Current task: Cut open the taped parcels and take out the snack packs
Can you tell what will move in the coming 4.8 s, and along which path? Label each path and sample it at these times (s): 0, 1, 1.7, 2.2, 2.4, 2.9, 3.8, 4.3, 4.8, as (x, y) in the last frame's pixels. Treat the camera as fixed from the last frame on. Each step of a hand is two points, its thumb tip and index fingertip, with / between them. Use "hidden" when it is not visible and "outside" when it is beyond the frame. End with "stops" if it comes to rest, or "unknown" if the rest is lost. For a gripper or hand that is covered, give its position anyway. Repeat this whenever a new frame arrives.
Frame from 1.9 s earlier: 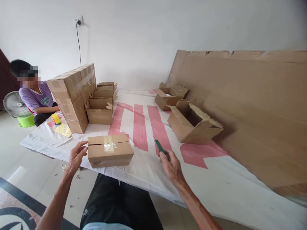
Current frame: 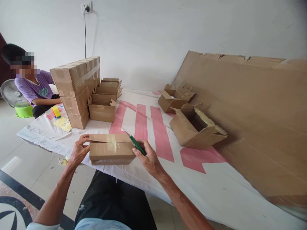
small cardboard box with a tape strip: (112, 149) (113, 150) (112, 149) (114, 148) (114, 148) (114, 147) (113, 145) (114, 142) (114, 143)
green utility knife: (138, 146) (125, 141) (122, 135) (144, 131) (153, 129) (165, 155) (173, 158) stops
left hand: (95, 145)/(94, 143) (96, 149)/(96, 143) (95, 144)/(96, 140) (96, 145)/(97, 139) (96, 145)/(98, 138) (99, 147)/(99, 135) (100, 154)/(95, 127) (93, 140)/(88, 127) (99, 149)/(94, 136)
right hand: (133, 148)/(134, 144) (124, 143)/(118, 144) (116, 139)/(125, 141) unknown

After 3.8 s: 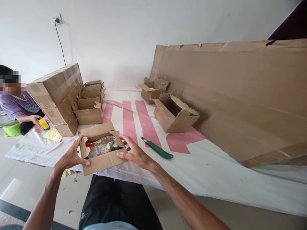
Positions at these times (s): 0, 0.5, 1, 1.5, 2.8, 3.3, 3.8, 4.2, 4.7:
small cardboard box with a tape strip: (102, 149) (102, 146) (102, 146) (102, 147) (101, 148) (101, 148) (100, 151) (97, 155) (97, 155)
red and clear snack pack: (102, 147) (102, 147) (102, 147) (102, 147) (102, 147) (98, 148) (95, 132) (89, 127) (90, 123)
left hand: (90, 160)/(83, 134) (81, 148)/(75, 136) (88, 156)/(82, 143) (91, 160)/(84, 137) (94, 163)/(84, 137) (94, 162)/(83, 137) (90, 155)/(78, 134) (82, 141)/(80, 129) (81, 137)/(89, 127)
right hand: (117, 152)/(117, 135) (124, 140)/(127, 130) (124, 142)/(123, 135) (124, 142)/(125, 130) (110, 143)/(110, 141) (106, 139)/(108, 144) (106, 117)/(109, 123) (99, 107)/(100, 114) (99, 115)/(98, 113)

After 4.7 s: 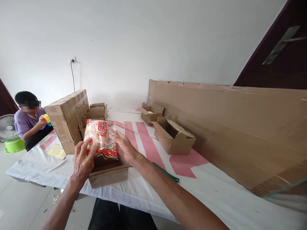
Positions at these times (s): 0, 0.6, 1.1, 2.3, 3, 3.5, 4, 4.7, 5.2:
red and clear snack pack: (101, 139) (98, 138) (99, 135) (100, 130) (100, 128) (99, 123) (121, 113) (118, 128) (108, 131)
left hand: (90, 153)/(98, 144) (94, 144)/(93, 138) (93, 139)/(92, 134) (96, 141)/(94, 136) (95, 140)/(93, 134) (95, 136)/(92, 129) (99, 152)/(99, 139) (109, 142)/(104, 133) (106, 137)/(103, 132)
right hand: (110, 133)/(107, 132) (107, 138)/(106, 131) (104, 143)/(104, 139) (107, 132)/(105, 131) (106, 131)/(106, 130) (107, 127)/(106, 126) (125, 119)/(125, 121) (126, 131)/(125, 133) (118, 138)/(114, 135)

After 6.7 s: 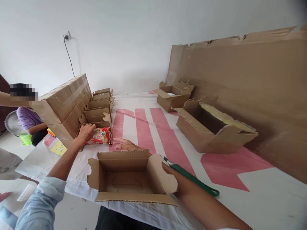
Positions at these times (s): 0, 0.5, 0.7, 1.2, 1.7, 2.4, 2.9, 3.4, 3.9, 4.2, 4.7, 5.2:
small cardboard box with a tape strip: (130, 180) (130, 180) (130, 180) (130, 180) (130, 180) (130, 180) (130, 180) (130, 180) (128, 180) (128, 179) (129, 181) (126, 174)
red and clear snack pack: (98, 136) (96, 135) (96, 134) (97, 130) (98, 124) (98, 124) (98, 126) (97, 128) stops
left hand: (91, 132)/(95, 131) (96, 142)/(99, 130) (96, 141)/(100, 132) (96, 135)/(101, 127) (98, 128)/(102, 120) (97, 129)/(102, 121) (97, 132)/(101, 122) (93, 129)/(97, 123) (104, 171)/(105, 164) (116, 192)/(111, 184) (112, 191)/(112, 186) (99, 155)/(97, 150)

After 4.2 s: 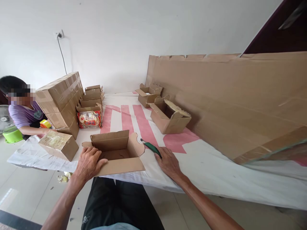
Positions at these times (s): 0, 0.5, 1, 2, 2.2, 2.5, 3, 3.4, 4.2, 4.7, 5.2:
small cardboard box with a tape strip: (115, 153) (116, 153) (114, 151) (115, 152) (115, 151) (115, 151) (116, 150) (119, 150) (89, 126) stops
left hand: (107, 159)/(103, 156) (104, 158)/(104, 157) (93, 138)/(91, 134) (96, 134)/(94, 136) (96, 132)/(93, 137) (96, 133)/(93, 134) (94, 129)/(94, 133) (109, 161)/(111, 160) (83, 129)/(85, 130) (86, 130)/(86, 124) (97, 134)/(97, 137)
right hand: (156, 153)/(152, 147) (156, 152)/(153, 147) (154, 149)/(152, 144) (123, 133)/(123, 136) (123, 132)/(124, 136) (123, 131)/(124, 134) (125, 131)/(127, 135) (134, 130)/(132, 136) (147, 151)/(147, 148) (157, 154)/(157, 150) (158, 154)/(157, 150)

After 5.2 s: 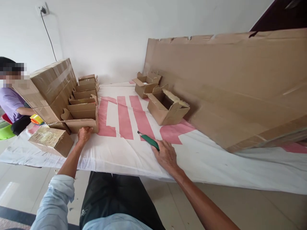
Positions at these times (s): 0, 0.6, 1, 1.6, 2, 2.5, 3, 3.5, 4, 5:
small parcel covered in shiny tape: (51, 141) (51, 141) (51, 141) (54, 142) (75, 145) (91, 149) (89, 151) (90, 151) (89, 151) (94, 149)
left hand: (92, 128)/(92, 132) (90, 127)/(89, 130) (91, 139)/(92, 136) (42, 136)/(38, 134) (62, 144)/(59, 140) (73, 147)/(74, 142) (73, 151)/(75, 146) (78, 153)/(78, 149) (79, 153)/(79, 151) (82, 154)/(80, 151)
right hand: (153, 145)/(153, 141) (153, 145)/(153, 142) (153, 147)/(152, 144) (153, 146)/(153, 143) (153, 146)/(153, 143) (147, 145)/(147, 140) (113, 140)/(110, 135) (97, 148)/(93, 143) (96, 151)/(92, 145) (110, 143)/(107, 136)

